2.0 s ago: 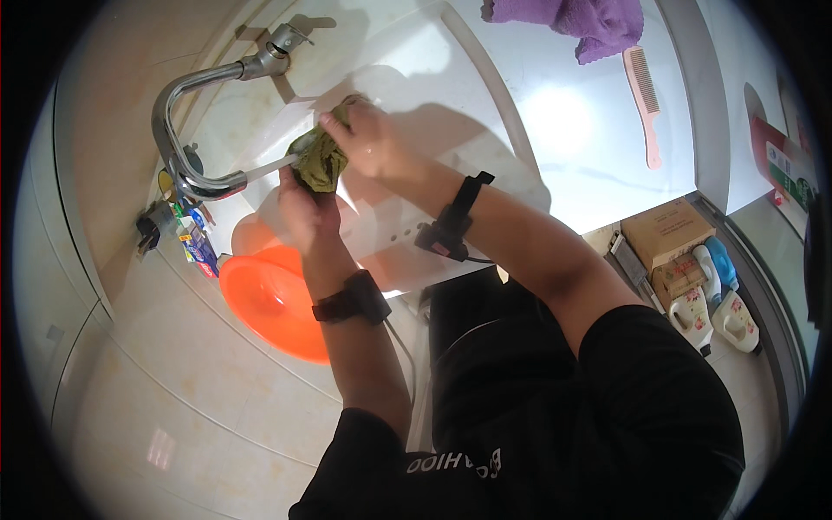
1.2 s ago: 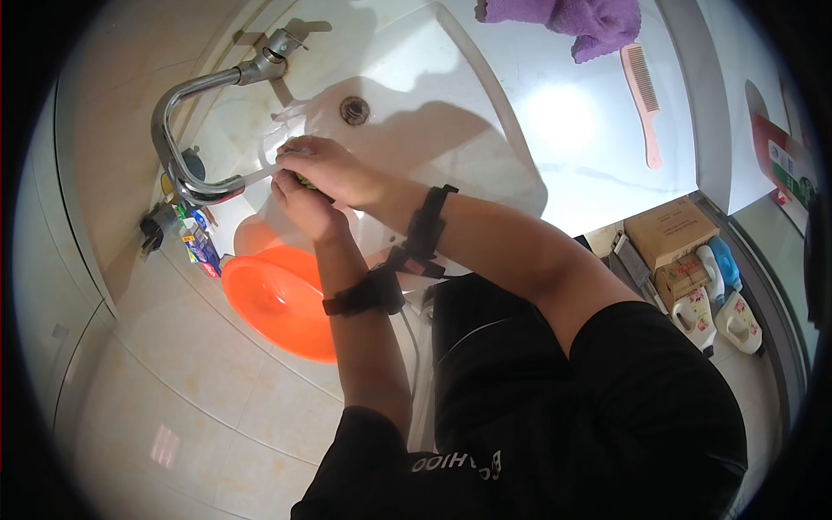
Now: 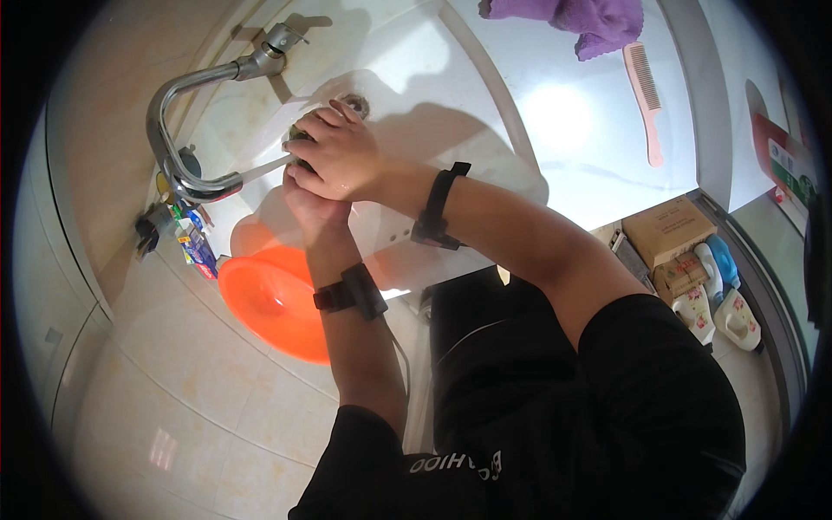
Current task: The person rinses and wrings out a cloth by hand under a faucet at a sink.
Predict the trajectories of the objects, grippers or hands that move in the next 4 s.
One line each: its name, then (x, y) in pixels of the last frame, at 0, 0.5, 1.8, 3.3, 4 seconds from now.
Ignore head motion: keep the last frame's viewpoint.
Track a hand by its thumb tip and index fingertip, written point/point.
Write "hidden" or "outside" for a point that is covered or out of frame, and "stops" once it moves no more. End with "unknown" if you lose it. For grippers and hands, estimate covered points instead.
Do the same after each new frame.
olive green cloth: (300, 138) (292, 143) (299, 171) (276, 180) (267, 184)
left hand: (289, 155)/(309, 128) (277, 137)/(297, 123) (233, 195)/(249, 164) unknown
right hand: (298, 159)/(295, 141) (292, 142)/(291, 143) (349, 132)/(349, 129) (327, 136)/(331, 160) (337, 124)/(330, 124)

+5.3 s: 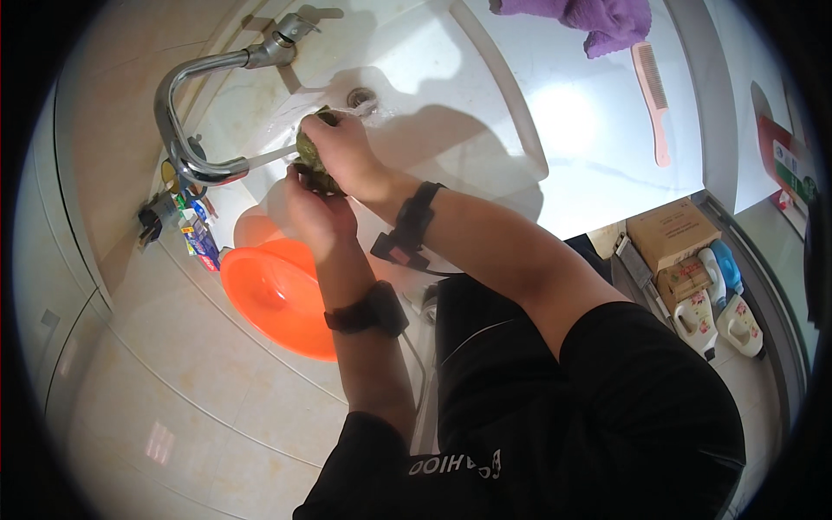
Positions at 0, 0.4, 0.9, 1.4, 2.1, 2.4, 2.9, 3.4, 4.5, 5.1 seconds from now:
olive green cloth: (313, 156) (298, 155) (307, 140) (299, 136) (324, 158) (306, 144) (311, 146) (314, 147) (329, 163) (318, 163)
left hand: (289, 163)/(307, 147) (287, 149)/(312, 127) (295, 129)/(320, 107) (290, 129)/(307, 123) (289, 143)/(303, 133) (297, 139)/(274, 129) (291, 146)/(311, 129) (284, 133)/(313, 113) (309, 150)/(312, 143) (298, 151)/(294, 144)
right hand: (306, 117)/(307, 136) (294, 157)/(307, 153) (300, 141)/(297, 114) (300, 122)/(294, 118) (322, 117)/(314, 134) (298, 117)/(294, 134) (299, 113)/(303, 130) (305, 133)/(305, 122) (319, 115)/(309, 142) (303, 108)/(300, 128)

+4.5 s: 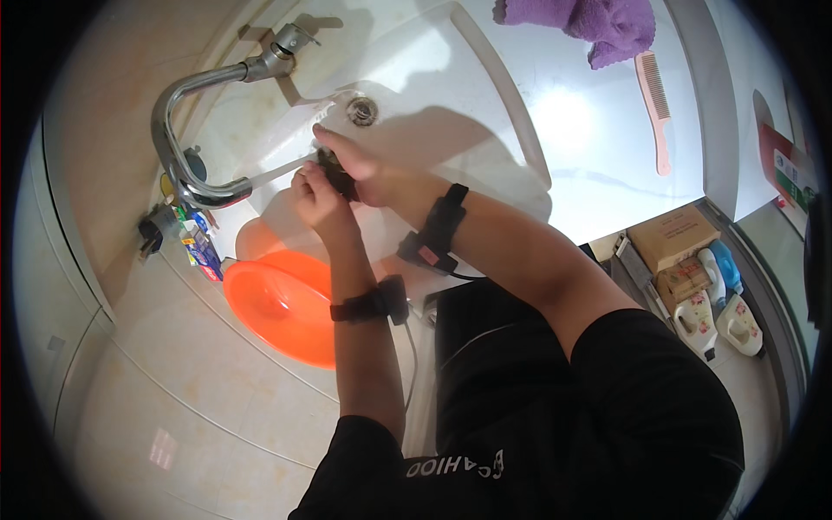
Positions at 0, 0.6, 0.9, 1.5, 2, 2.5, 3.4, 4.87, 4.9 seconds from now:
olive green cloth: (335, 173) (324, 174) (329, 169) hidden hidden (328, 179) (414, 192) (394, 159) (398, 153)
left hand: (315, 160)/(318, 153) (304, 163)/(299, 155) (295, 170)/(318, 146) (298, 144)/(322, 119) (302, 140)/(321, 134) (281, 184)/(310, 164) (412, 211)/(402, 195) (353, 179)/(379, 135) (355, 178)/(380, 136)
right hand: (324, 126)/(314, 152) (308, 119)/(306, 139) (314, 115)/(318, 134) (304, 142)/(309, 131) (312, 135)/(318, 150) (357, 74)/(363, 57) (400, 140)/(386, 165) (424, 170)/(407, 130) (423, 156)/(414, 121)

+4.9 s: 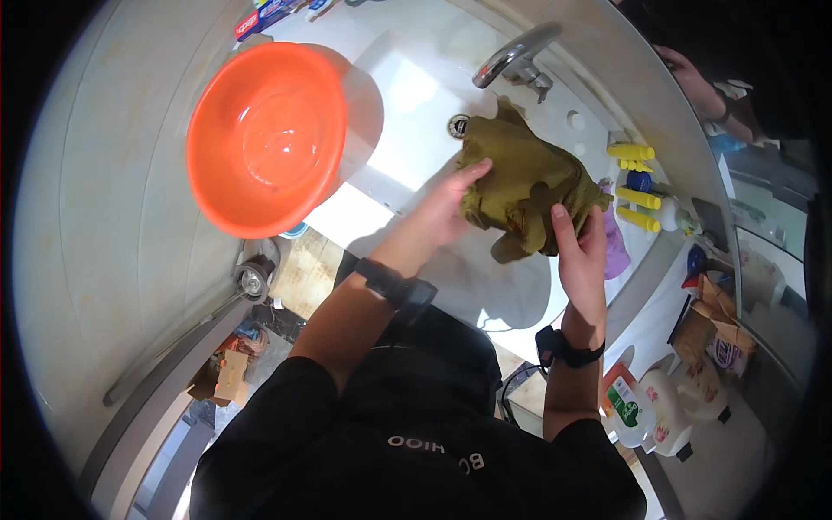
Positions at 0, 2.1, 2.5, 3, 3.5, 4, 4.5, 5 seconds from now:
olive green cloth: (528, 182) (498, 197) (477, 207) (487, 372) (468, 219) (481, 215) (457, 228) (455, 209)
left hand: (485, 154)/(503, 158) (437, 142)/(437, 128) (492, 273)/(507, 244) (421, 314)/(442, 277) (439, 205)/(441, 182) (453, 248)/(456, 200) (441, 249)/(452, 222) (466, 199)/(468, 193)
right hand: (565, 206)/(565, 190) (592, 244)/(572, 226) (510, 219)/(488, 208) (502, 396)/(529, 326) (502, 237)/(494, 211) (491, 219)/(488, 202) (450, 257)/(468, 196) (486, 195)/(484, 188)

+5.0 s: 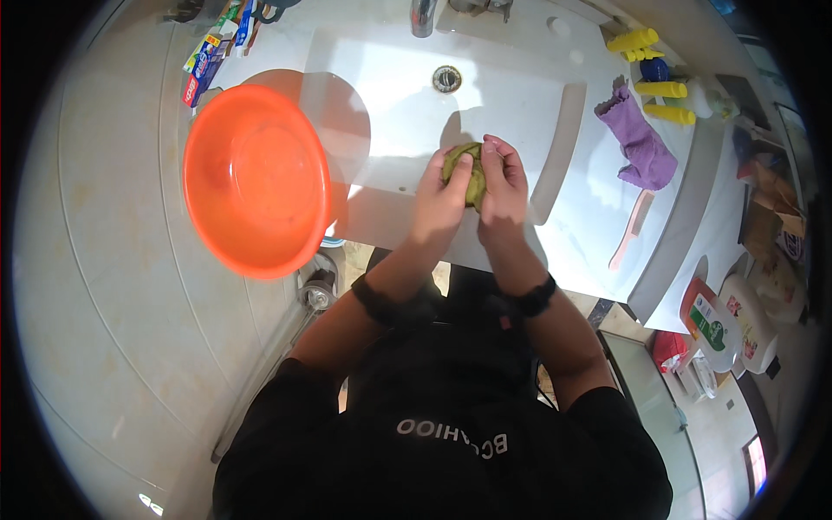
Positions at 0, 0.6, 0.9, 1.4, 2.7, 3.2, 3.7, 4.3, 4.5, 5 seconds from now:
olive green cloth: (465, 172) (447, 160) (473, 184) hidden (493, 158) (485, 158) (478, 159) (479, 164) (486, 160) (486, 175)
left hand: (471, 157)/(473, 149) (417, 113)/(432, 132) (476, 153)/(457, 162) (479, 130)/(458, 152) (494, 117)/(476, 151) (507, 140)/(493, 145) (447, 94)/(487, 129) (468, 166)/(460, 163) (473, 150)/(470, 144) (494, 168)/(480, 173)
right hand: (491, 145)/(488, 136) (463, 183)/(485, 116) (458, 178)/(470, 131) (463, 171)/(470, 171) (486, 162)/(494, 165) (484, 189)/(486, 188) (491, 150)/(494, 130) (494, 161)/(495, 160) (484, 154)/(488, 158) (497, 169)/(469, 141)

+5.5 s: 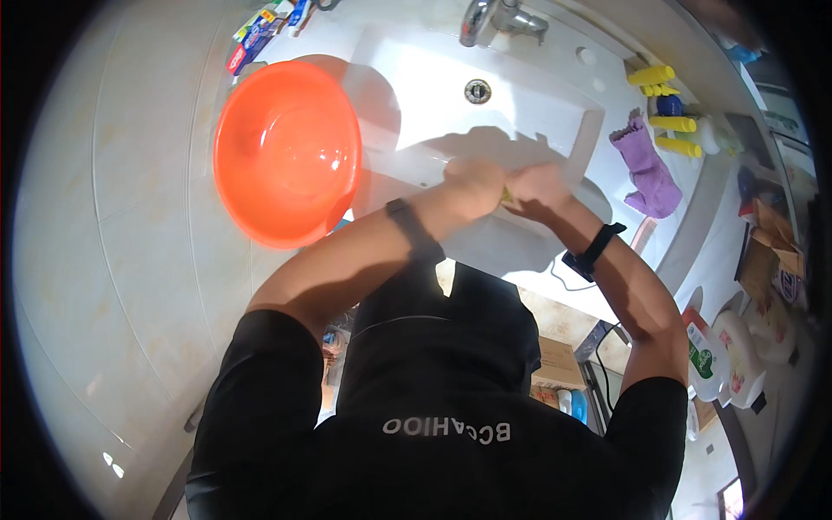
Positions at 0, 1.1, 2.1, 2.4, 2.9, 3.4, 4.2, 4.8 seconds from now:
olive green cloth: (504, 195) (533, 169) (435, 312) (366, 344) (307, 372) (302, 416) (294, 427) (274, 431)
left hand: (495, 191)/(495, 191) (515, 176)/(504, 126) (417, 396)/(412, 391) (409, 406)/(415, 403) (425, 431)/(433, 426) (414, 431)/(419, 428) (368, 463)/(372, 461) (338, 461)/(341, 460)
right hand: (503, 183)/(516, 181) (517, 176)/(506, 150) (415, 314)/(427, 295) (347, 346)/(359, 333) (308, 379)/(308, 371) (305, 419)/(303, 413) (297, 431)/(298, 427) (273, 432)/(273, 429)

